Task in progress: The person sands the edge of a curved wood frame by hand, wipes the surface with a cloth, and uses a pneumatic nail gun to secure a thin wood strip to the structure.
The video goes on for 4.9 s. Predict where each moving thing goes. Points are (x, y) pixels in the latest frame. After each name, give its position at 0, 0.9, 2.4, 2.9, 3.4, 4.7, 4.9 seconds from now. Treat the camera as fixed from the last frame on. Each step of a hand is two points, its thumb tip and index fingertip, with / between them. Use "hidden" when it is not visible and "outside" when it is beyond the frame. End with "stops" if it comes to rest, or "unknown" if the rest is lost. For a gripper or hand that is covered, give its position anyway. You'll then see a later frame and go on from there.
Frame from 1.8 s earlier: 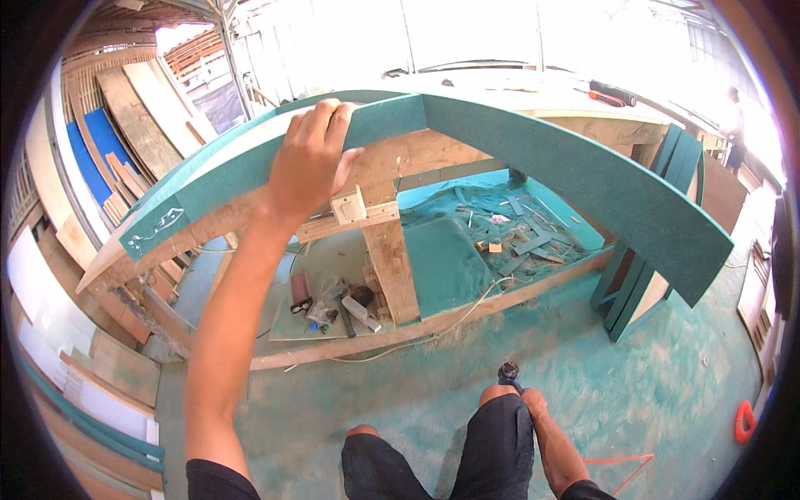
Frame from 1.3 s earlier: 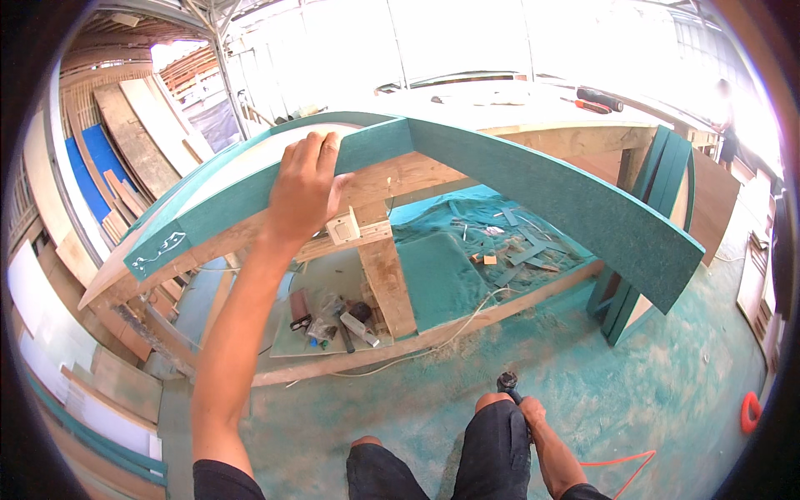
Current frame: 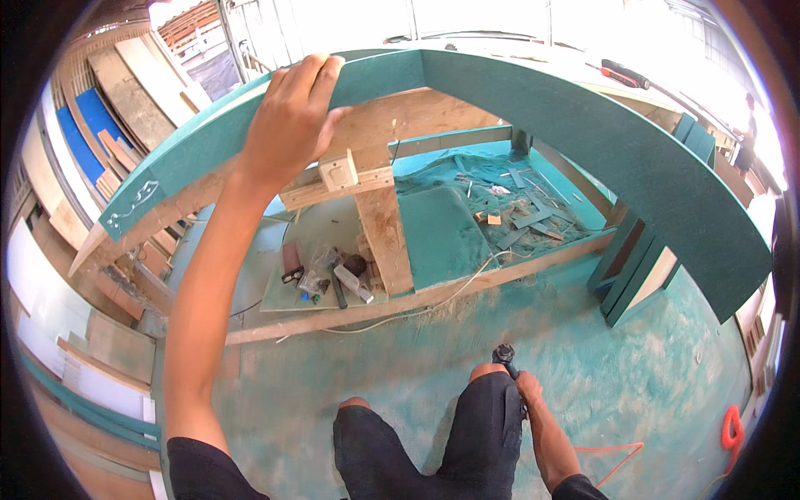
arched plywood frame with teal edge strips: (350, 72) (306, 79) (289, 87) (289, 86) (286, 82) (240, 102) (238, 101)
blue pneumatic nail gun: (505, 359) (503, 178) (476, 144) (471, 147) (461, 143) (407, 159) (404, 160)
left hand: (341, 108)/(340, 60) (351, 103)/(348, 59) (352, 104)/(350, 61) (352, 105)/(348, 61) (346, 102)/(346, 61) (252, 147)/(256, 121) (251, 147)/(254, 120)
right hand: (514, 378)/(516, 379) (475, 195)/(481, 197) (447, 149)/(460, 150) (441, 153)/(454, 153) (435, 158)/(451, 149) (378, 172)/(394, 174) (374, 171)/(391, 173)

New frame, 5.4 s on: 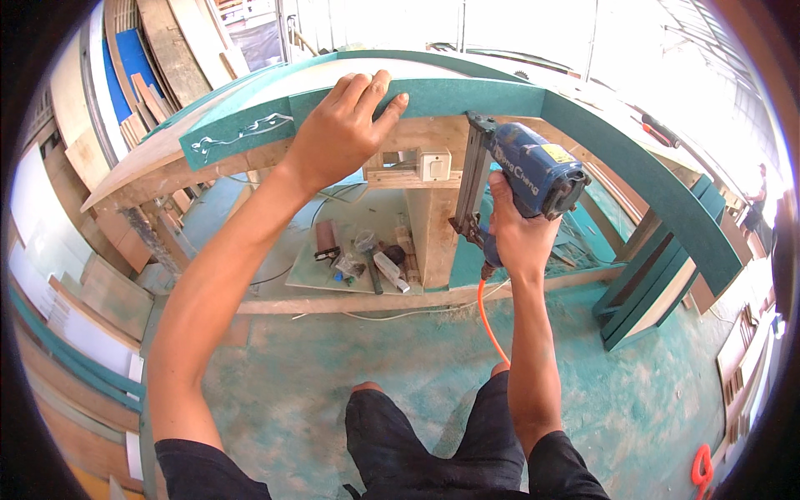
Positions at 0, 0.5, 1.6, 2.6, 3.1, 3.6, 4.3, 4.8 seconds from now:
arched plywood frame with teal edge strips: (385, 72) (384, 71) (354, 81) (352, 81) (358, 80) (348, 81) (406, 65) (428, 63)
blue pneumatic nail gun: (522, 175) (515, 176) (491, 203) (383, 183) (386, 184) (440, 215) (539, 436) (527, 447)
left hand: (381, 120)/(399, 96) (379, 121)/(396, 97) (321, 93)/(315, 88) (315, 88)/(327, 82) (329, 89)/(331, 85) (322, 91)/(318, 86) (449, 122)/(443, 77) (447, 118)/(427, 72)
right hand: (496, 175)/(506, 179) (487, 178)/(502, 173) (460, 219)/(477, 203) (352, 198)/(369, 190) (354, 196)/(376, 184) (407, 238)/(438, 209) (530, 442)/(542, 426) (505, 456)/(526, 438)

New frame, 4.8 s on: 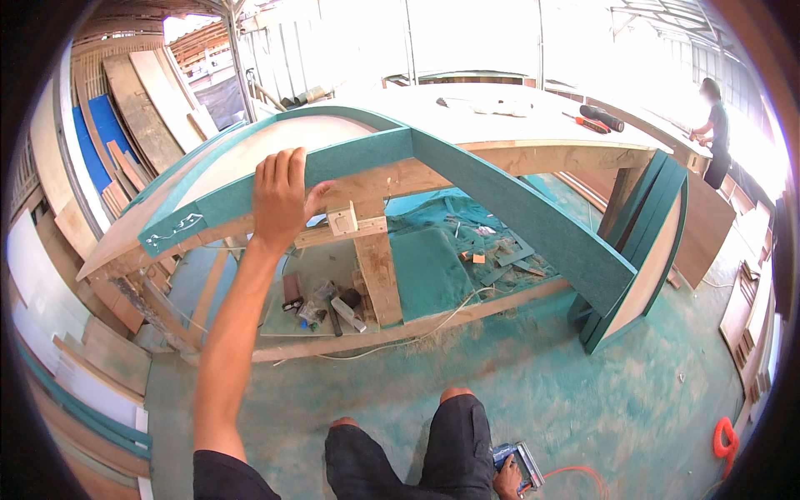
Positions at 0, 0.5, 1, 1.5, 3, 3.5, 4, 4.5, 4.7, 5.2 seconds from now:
arched plywood frame with teal edge strips: (306, 140) (296, 152) (298, 152) (319, 137) (295, 136) (424, 113) (434, 130) (339, 95) (309, 120) (295, 147)
blue pneumatic nail gun: (516, 464) (533, 470) (531, 466) hidden (549, 434) (517, 475) (500, 483) (580, 434) (656, 331) (506, 154)
left hand: (334, 183)/(305, 150) (343, 142)/(314, 149) (339, 148)/(314, 151) (342, 171)/(315, 157) (472, 224)/(458, 241) (446, 170)/(446, 200) (434, 163)/(422, 196) (434, 193)/(435, 224) (454, 210)/(453, 232) (455, 202)/(465, 228)
right hand: (495, 475)/(515, 455) (506, 480)/(519, 463) (503, 470)/(514, 455) (506, 456)/(516, 444) (583, 451)/(575, 444) outside/(523, 496) (487, 499)/(510, 480) (577, 440)/(575, 441) (670, 332)/(654, 339) (516, 137)/(503, 166)

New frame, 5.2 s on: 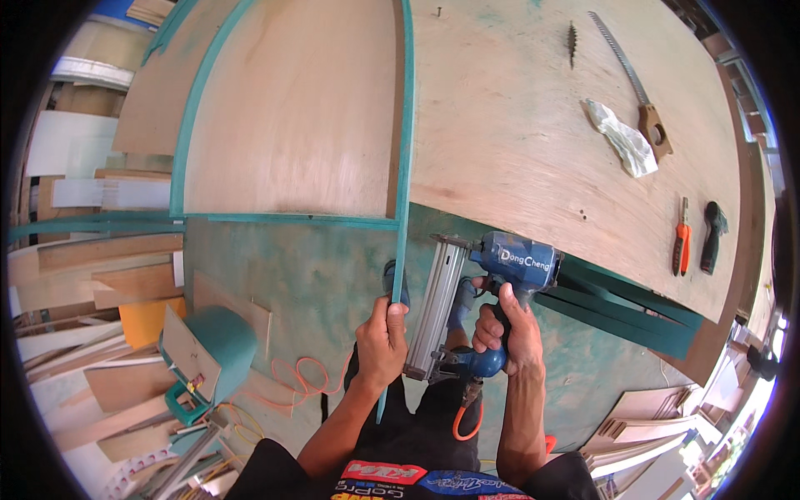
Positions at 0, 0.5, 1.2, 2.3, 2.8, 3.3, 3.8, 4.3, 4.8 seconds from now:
arched plywood frame with teal edge strips: (300, 110) (306, 125) (308, 132) (308, 135) (305, 133) (300, 133) (305, 130) (305, 131) (295, 118)
blue pneumatic nail gun: (488, 285) (479, 266) (475, 265) (476, 268) (519, 288) (504, 300) (476, 269) (478, 269) (629, 297)
right hand: (514, 284)/(480, 285) (493, 264)/(459, 278) (492, 266)/(459, 277) (488, 270)/(460, 283) (547, 286)/(515, 290) (532, 292)/(497, 300) (491, 262)/(457, 277) (490, 262)/(458, 278) (645, 292)/(622, 284)

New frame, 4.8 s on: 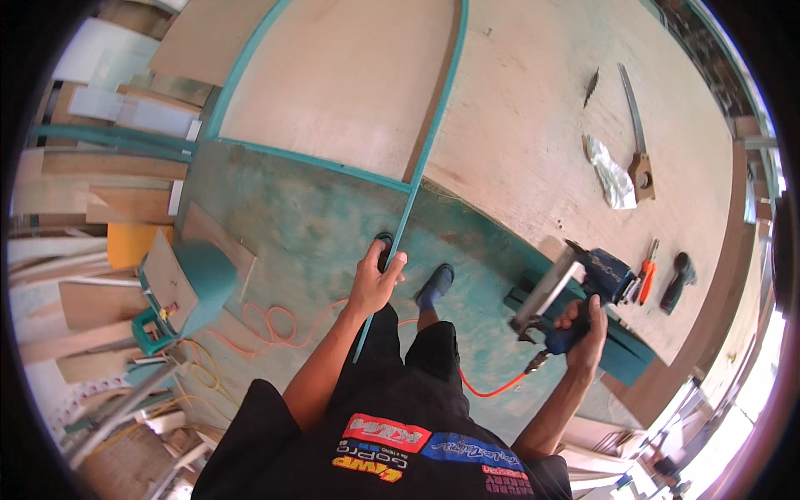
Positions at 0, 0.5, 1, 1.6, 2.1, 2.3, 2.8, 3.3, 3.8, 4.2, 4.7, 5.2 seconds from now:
arched plywood frame with teal edge strips: (344, 81) (358, 68) (348, 51) (341, 56) (347, 50) (345, 42) (336, 58) stops
blue pneumatic nail gun: (581, 287) (655, 319) (654, 307) (691, 249) (693, 197) (682, 195) (676, 217) stops
hand saw with wooden handle: (639, 144) (639, 144) (639, 144) (639, 144) (639, 144) (639, 144) (640, 145) (702, 76) (317, 323) (285, 269) (266, 237) (228, 242)
left hand: (404, 253)/(397, 258) (409, 249)/(395, 255) (400, 243)/(386, 246) (400, 256)/(389, 252) (354, 263)/(345, 256) (356, 260)/(341, 252) (404, 276)/(396, 273) (401, 273)/(400, 272) (344, 224)/(344, 221) (346, 178)/(365, 174) (376, 176)/(385, 176) (365, 183)/(378, 179)
right hand: (599, 295)/(581, 287) (658, 302)/(654, 299) (644, 292)/(647, 281) (697, 232)/(689, 232) (674, 191)/(688, 190) (666, 186)/(682, 187) (634, 176)/(638, 176) (701, 113)/(700, 127) (454, 267)/(475, 254) (412, 231)/(440, 210) (396, 198)/(411, 177) (354, 206)/(365, 177)

